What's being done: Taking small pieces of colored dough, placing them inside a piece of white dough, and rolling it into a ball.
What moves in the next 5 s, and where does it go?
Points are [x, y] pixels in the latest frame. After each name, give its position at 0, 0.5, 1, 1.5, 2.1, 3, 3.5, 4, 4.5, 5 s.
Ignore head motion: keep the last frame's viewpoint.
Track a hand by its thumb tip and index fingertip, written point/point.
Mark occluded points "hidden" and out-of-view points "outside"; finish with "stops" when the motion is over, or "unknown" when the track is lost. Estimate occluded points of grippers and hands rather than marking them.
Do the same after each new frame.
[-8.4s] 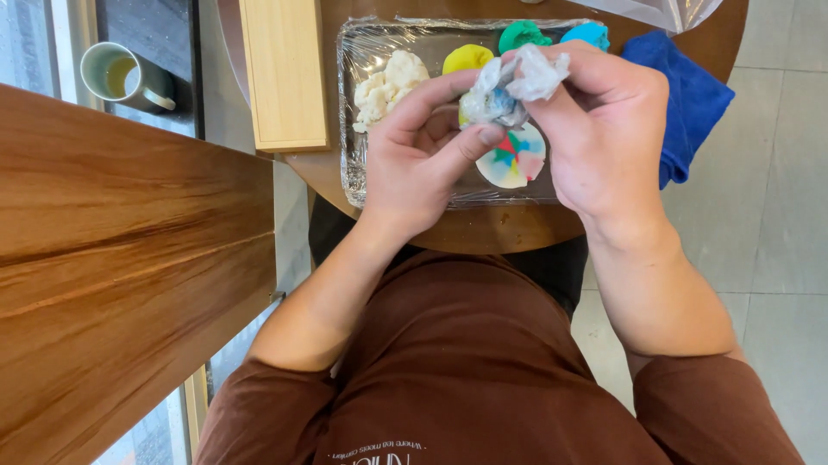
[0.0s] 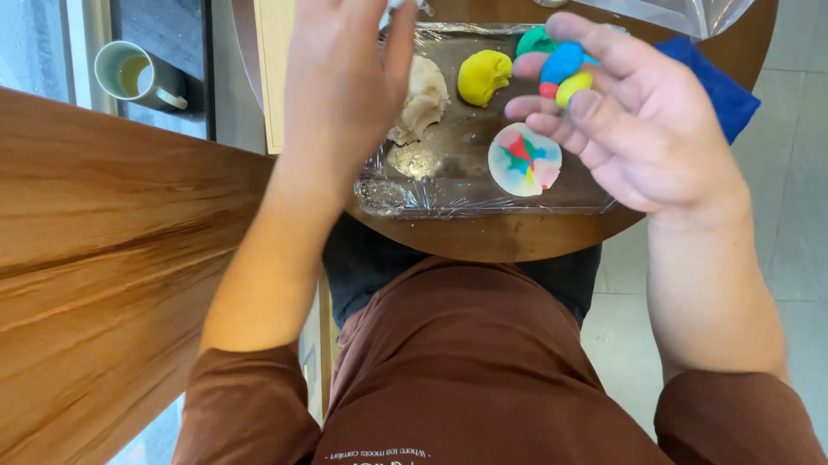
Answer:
small multicolored dough lump: [565, 74] [584, 169] [555, 192] [592, 167] [570, 185] [559, 167] [565, 175] [584, 172] [544, 167] [571, 177]
right hand: [579, 104]/[556, 28] [572, 160]/[563, 127] [570, 206]/[574, 166] [613, 170]/[610, 144] [569, 203]/[601, 143] [569, 192]/[592, 146] [587, 178]/[583, 164] [579, 175]/[596, 146] [565, 199]/[583, 161] [581, 174]/[580, 152]

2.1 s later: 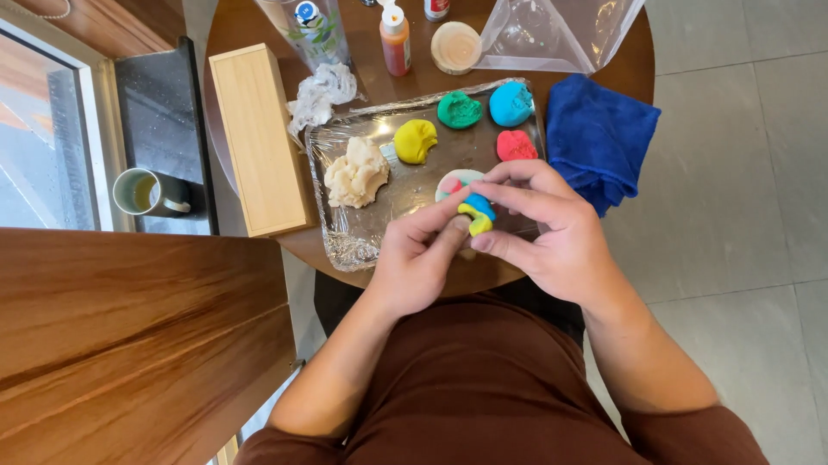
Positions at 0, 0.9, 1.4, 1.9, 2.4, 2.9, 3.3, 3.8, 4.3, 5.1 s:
small multicolored dough lump: [476, 213] [467, 200] [471, 206] [484, 200] [455, 202] [477, 206] [481, 204] [463, 211] [472, 206] [470, 202]
left hand: [462, 218]/[470, 185] [465, 200]/[460, 175] [467, 215]/[464, 185] [460, 215]/[463, 177] [451, 198]/[451, 172] [460, 216]/[470, 184] [472, 212]/[475, 190] [463, 217]/[459, 193] [481, 235]/[469, 190] [466, 220]/[461, 191]
right hand: [474, 228]/[483, 176] [474, 219]/[483, 179] [487, 204]/[481, 194] [481, 203]/[490, 178] [477, 225]/[479, 191] [488, 201]/[478, 185] [486, 207]/[485, 188] [486, 222]/[473, 196] [492, 205]/[482, 190] [484, 210]/[477, 193]

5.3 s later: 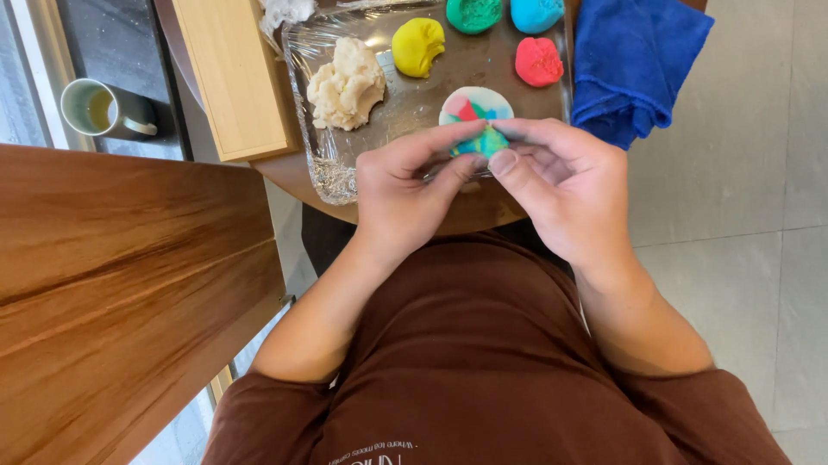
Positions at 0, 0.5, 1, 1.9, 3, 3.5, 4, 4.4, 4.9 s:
small multicolored dough lump: [483, 142] [479, 146] [493, 137] [492, 142] [452, 142] [468, 153] [454, 156] [440, 150] [425, 134]
left hand: [479, 160]/[478, 128] [474, 161]/[478, 123] [483, 169]/[492, 109] [461, 170]/[483, 118] [462, 162]/[462, 113] [453, 149]/[487, 145] [469, 160]/[478, 130] [443, 152]/[465, 140] [428, 159]/[426, 101]
right hand: [494, 159]/[496, 129] [502, 156]/[496, 134] [500, 140]/[506, 124] [489, 146]/[496, 117] [486, 154]/[469, 139] [465, 167]/[477, 139] [469, 167]/[467, 147] [574, 67]/[559, 47] [528, 3]/outside

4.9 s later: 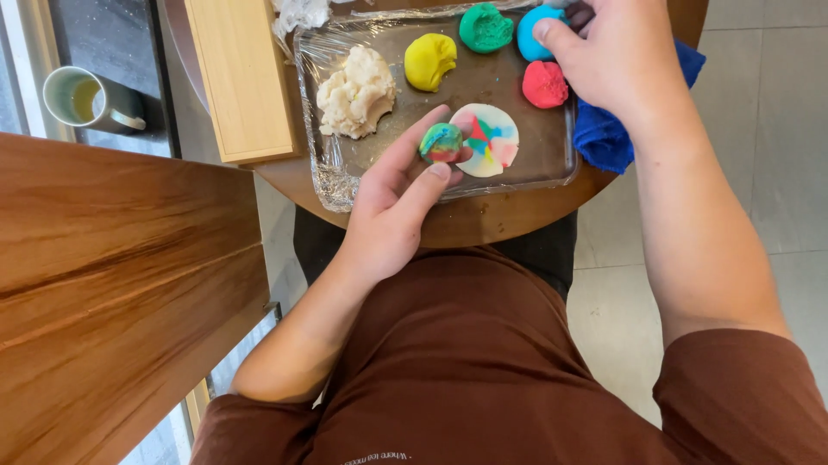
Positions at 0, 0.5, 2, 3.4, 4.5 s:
small multicolored dough lump: [441, 143] [517, 3] [514, 62] [492, 124] [473, 129]
left hand: [444, 168]/[443, 111] [531, 57]/outside [530, 88]/[518, 29] [494, 130]/[505, 97] [468, 121]/[487, 103]
right hand: [542, 23]/[557, 5] [545, 14]/[544, 5] [565, 66]/[535, 47] [521, 106]/[504, 98] [586, 114]/[549, 97]

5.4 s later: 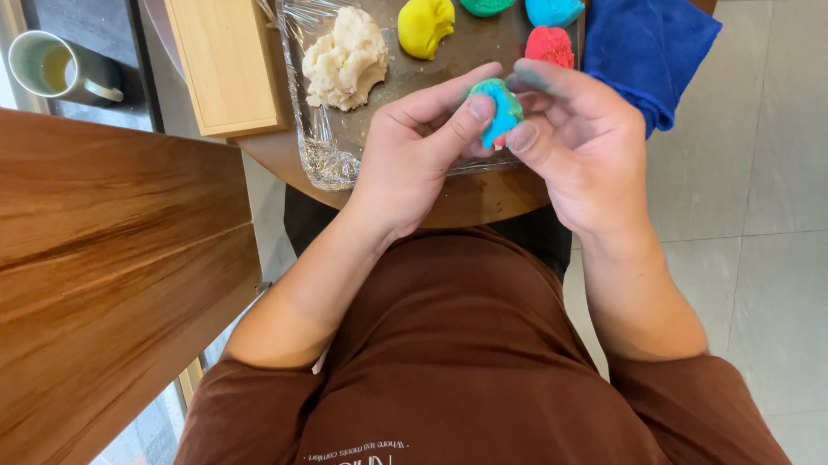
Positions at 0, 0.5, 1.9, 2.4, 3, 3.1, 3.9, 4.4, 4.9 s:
small multicolored dough lump: [495, 111] [513, 111] [503, 132] [515, 120] [505, 117] [504, 123] [512, 96] [506, 104] [501, 119]
left hand: [486, 107]/[499, 78] [486, 126]/[504, 80] [489, 143]/[500, 99] [495, 154]/[492, 65] [498, 135]/[495, 94] [496, 132]/[501, 96] [516, 137]/[500, 58] [510, 122]/[506, 83] [505, 146]/[513, 95]
right hand: [516, 130]/[523, 80] [533, 119]/[527, 81] [533, 127]/[500, 103] [519, 111]/[514, 97] [540, 111]/[509, 107] [531, 116]/[511, 103] [531, 83]/[510, 58] [533, 111]/[502, 115] [557, 100]/[504, 114]

